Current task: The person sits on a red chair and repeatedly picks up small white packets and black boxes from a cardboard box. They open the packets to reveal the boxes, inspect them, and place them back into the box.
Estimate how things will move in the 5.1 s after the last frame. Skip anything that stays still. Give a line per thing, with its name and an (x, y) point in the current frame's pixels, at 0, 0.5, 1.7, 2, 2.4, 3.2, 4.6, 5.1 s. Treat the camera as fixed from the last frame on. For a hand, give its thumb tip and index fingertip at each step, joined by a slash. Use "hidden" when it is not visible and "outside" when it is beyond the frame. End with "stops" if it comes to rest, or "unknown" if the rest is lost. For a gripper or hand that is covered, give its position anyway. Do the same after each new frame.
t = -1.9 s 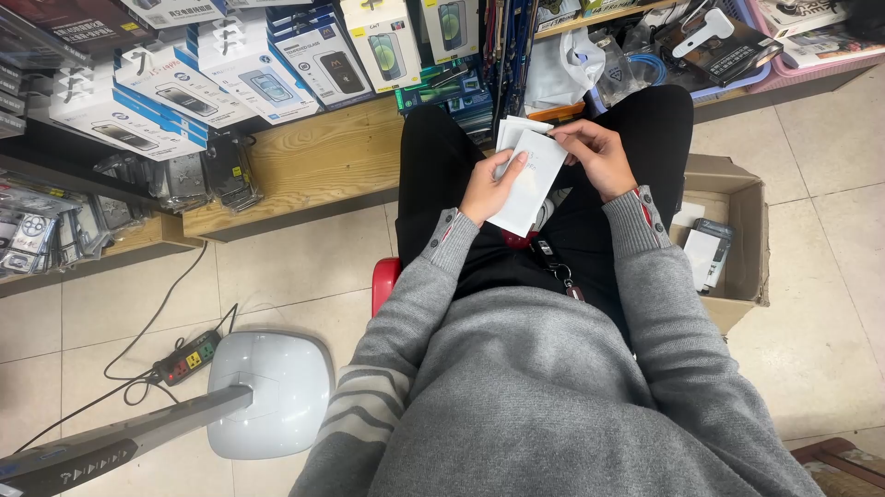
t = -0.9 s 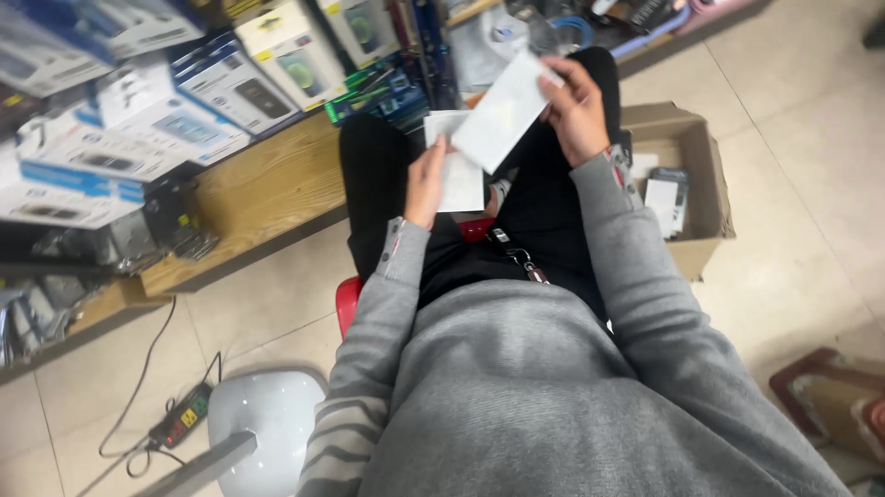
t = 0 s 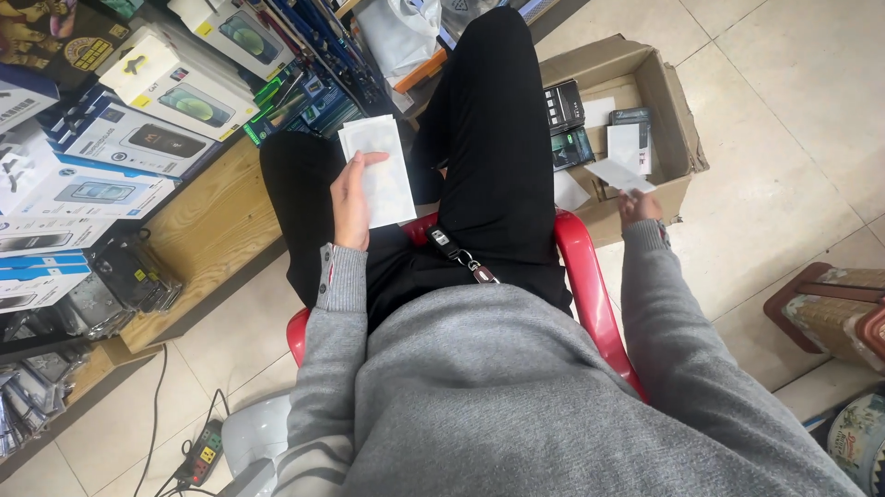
white paper packet: (619, 175) (633, 175) (628, 147) (617, 159) (593, 185) stops
black screen protector with gold warrior print: hidden hidden hidden hidden hidden hidden (422, 89) (409, 105)
stack of white packets: (373, 168) (380, 168) (380, 169) (374, 168) (369, 170) (355, 148) (348, 151) (354, 156)
left hand: (361, 156)/(390, 158) (369, 156)/(395, 158) (380, 164)/(393, 156) (371, 165)/(378, 150) (382, 167)/(378, 151) (394, 170)/(389, 159) (376, 159)/(382, 156) (380, 169)/(390, 161)
right hand: (636, 191)/(637, 191) (629, 190)/(643, 192) (607, 171)/(624, 159) (585, 59)/(591, 48) (386, 105)/(394, 81) (404, 107)/(399, 109) (435, 65)/(440, 78) (411, 79)/(413, 89)

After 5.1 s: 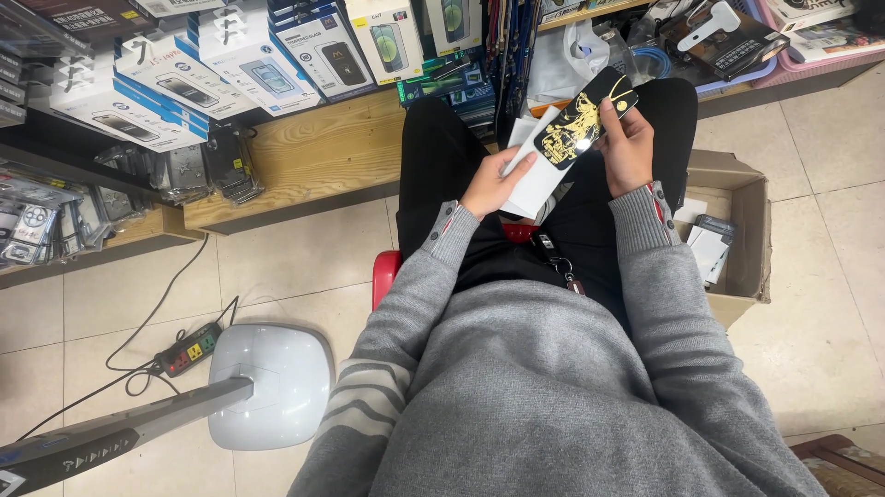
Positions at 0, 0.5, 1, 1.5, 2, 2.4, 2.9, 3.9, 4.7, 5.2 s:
white paper packet: (536, 177) (537, 184) (529, 173) (519, 165) (532, 172) (542, 179) (529, 175) (537, 179) (529, 177) (534, 181)
black screen protector with gold warrior print: (585, 119) (570, 128) (546, 107) (528, 98) (546, 106) (562, 120) (548, 108) (558, 115) (550, 108) (559, 117)
stack of white packets: (520, 138) (524, 137) (505, 129) (491, 126) (505, 128) (518, 135) (506, 129) (514, 132) (506, 128) (515, 131)
left hand: (538, 157)/(544, 156) (538, 164)/(543, 167) (533, 147)/(535, 143) (515, 139)/(518, 136) (532, 146)/(535, 145) (533, 159)/(540, 153) (532, 151)/(536, 146) (539, 156)/(543, 149) (529, 151)/(533, 146) (538, 157)/(543, 150)
right hand: (602, 98)/(594, 107) (584, 110)/(615, 68) (545, 141)/(542, 102) (533, 161)/(521, 143) (565, 123)/(550, 142) (605, 101)/(597, 78) (543, 141)/(545, 98) (581, 109)/(566, 93) (537, 156)/(524, 128) (555, 132)/(536, 122)

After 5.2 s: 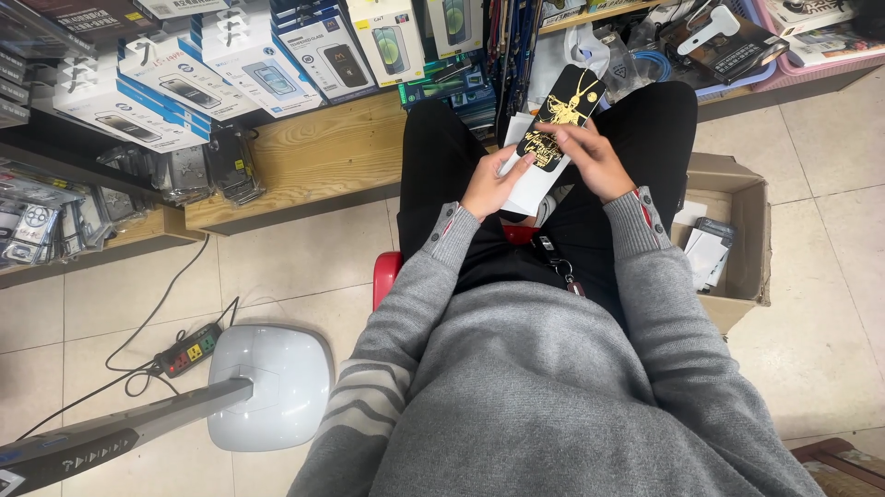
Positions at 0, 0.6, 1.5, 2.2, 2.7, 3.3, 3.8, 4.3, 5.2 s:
black screen protector with gold warrior print: (560, 119) (569, 128) (565, 122) (564, 124) (538, 103) (551, 106) (564, 126) (544, 108) (547, 109)
stack of white packets: (516, 133) (524, 137) (518, 134) (519, 136) (498, 128) (507, 127) (519, 136) (501, 129) (505, 129)
left hand: (539, 159)/(544, 151) (538, 166)/(544, 163) (540, 160)/(545, 158) (535, 162)/(542, 158) (524, 145)/(528, 142) (534, 150)/(536, 142) (543, 165)/(547, 159) (530, 148)/(533, 142) (535, 151)/(537, 146)
right hand: (555, 133)/(537, 124) (569, 124)/(573, 86) (546, 143)/(532, 137) (583, 115)/(589, 79) (537, 158)/(525, 134) (562, 130)/(542, 130) (603, 100)/(611, 64) (550, 140)/(546, 109) (573, 124)/(552, 123)

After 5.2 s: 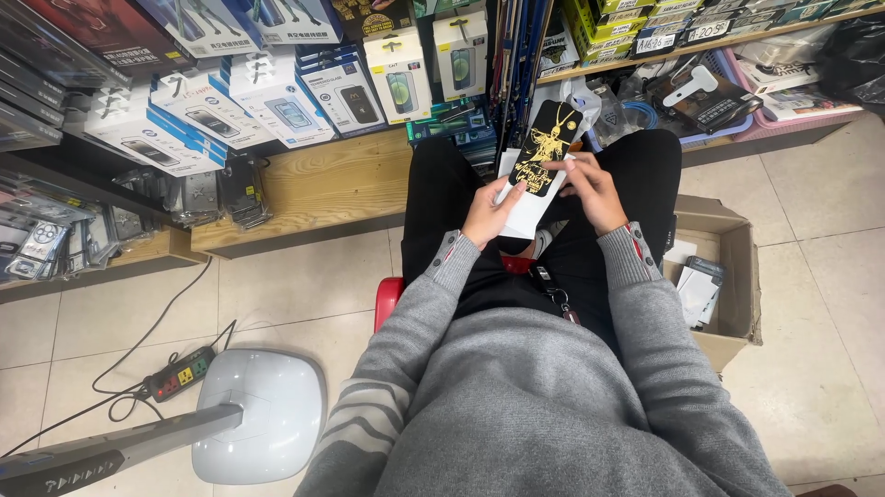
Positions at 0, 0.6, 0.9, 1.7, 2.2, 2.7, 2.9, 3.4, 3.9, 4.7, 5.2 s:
white paper packet: (530, 206) (534, 216) (528, 210) (535, 224) (532, 216) (535, 221) (535, 222) (526, 208) (518, 200) (536, 214) (536, 214)
black screen protector with gold warrior print: (545, 148) (557, 162) (546, 150) (563, 171) (557, 157) (562, 165) (561, 167) (543, 147) (528, 141) (557, 157) (562, 161)
stack of white packets: (506, 164) (518, 170) (507, 167) (524, 176) (514, 170) (522, 172) (521, 172) (504, 164) (493, 162) (516, 168) (515, 169)
left hand: (534, 185)/(536, 181) (538, 196)/(542, 191) (529, 188)/(532, 180) (542, 204)/(547, 199) (534, 193)/(539, 186) (539, 200)/(545, 195) (541, 201)/(546, 196) (528, 184)/(530, 177) (517, 179)/(521, 174) (539, 195)/(541, 192) (532, 187)/(538, 186)
right hand: (569, 162)/(550, 161) (559, 157)/(560, 123) (533, 194)/(521, 173) (578, 151)/(588, 117) (536, 193)/(525, 177) (569, 155)/(550, 145) (581, 152)/(581, 124) (542, 183)/(541, 151) (535, 194)/(525, 183) (582, 151)/(604, 117) (565, 156)/(565, 145)

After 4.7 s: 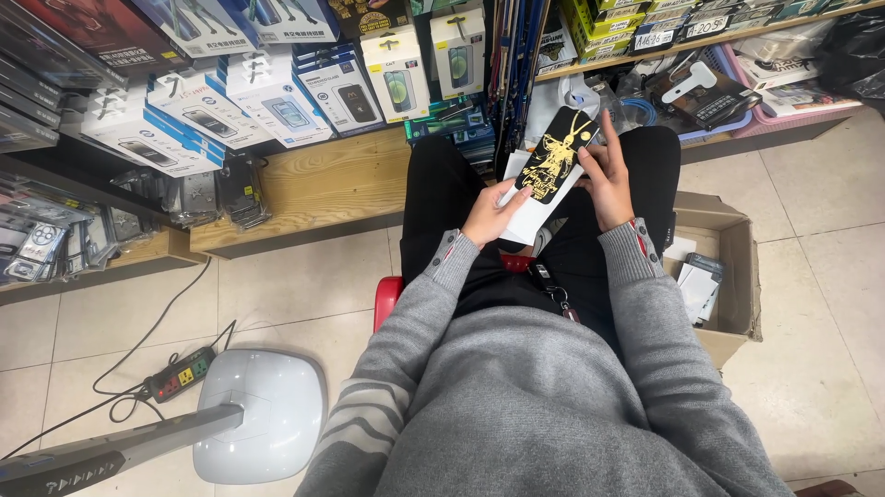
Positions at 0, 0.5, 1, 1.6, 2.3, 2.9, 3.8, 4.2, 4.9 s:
white paper packet: (535, 211) (535, 212) (528, 206) (527, 206) (527, 206) (526, 205) (705, 137) (727, 266) (702, 309)
black screen protector with gold warrior print: (556, 155) (561, 158) (581, 145) (580, 137) (566, 147) (551, 159) hidden hidden hidden
stack of white packets: (514, 166) (514, 167) (510, 164) (510, 163) (509, 163) (510, 163) (518, 188) (526, 189) (532, 192)
left hand: (538, 192)/(540, 190) (531, 185)/(538, 184) (527, 183)/(532, 185) (529, 185)/(534, 188) (530, 184)/(533, 187) (528, 183)/(532, 184) (515, 174)/(535, 187) (527, 179)/(544, 189) (535, 181)/(552, 191)
right hand: (581, 148)/(603, 113) (564, 153)/(563, 143) (591, 146)/(592, 140) (589, 145)/(599, 129) (561, 164)/(590, 120) (556, 170)/(560, 149) (722, 152)/(723, 151) (734, 288)/(738, 290) (690, 325)/(688, 330)

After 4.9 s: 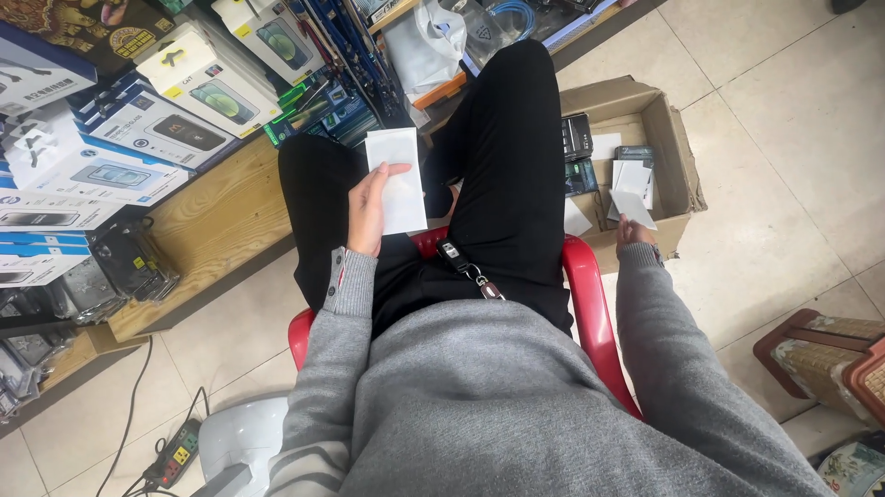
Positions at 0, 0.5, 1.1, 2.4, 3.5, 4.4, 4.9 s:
white paper packet: (632, 208) (639, 198) (602, 226) stops
white paper packet: (398, 184) (401, 183) (396, 184) (411, 172) (392, 162) (389, 199) (382, 195)
black screen protector with gold gorilla logo: hidden hidden hidden hidden (463, 76) (384, 132) (366, 126)
stack of white packets: (391, 177) (394, 176) (390, 178) (375, 154) (359, 152) (353, 153) (340, 148)
left hand: (387, 165)/(414, 166) (393, 167)/(416, 163) (391, 177)/(399, 159) (406, 184)/(409, 183) (383, 165)/(393, 168) (380, 171)/(394, 186) (362, 164)/(381, 176)
right hand: (631, 221)/(633, 225) (628, 206)/(630, 208) (625, 110)/(637, 100) (434, 110)/(431, 126) (487, 64)/(486, 75) (402, 143)/(383, 96) (389, 185)/(368, 165)

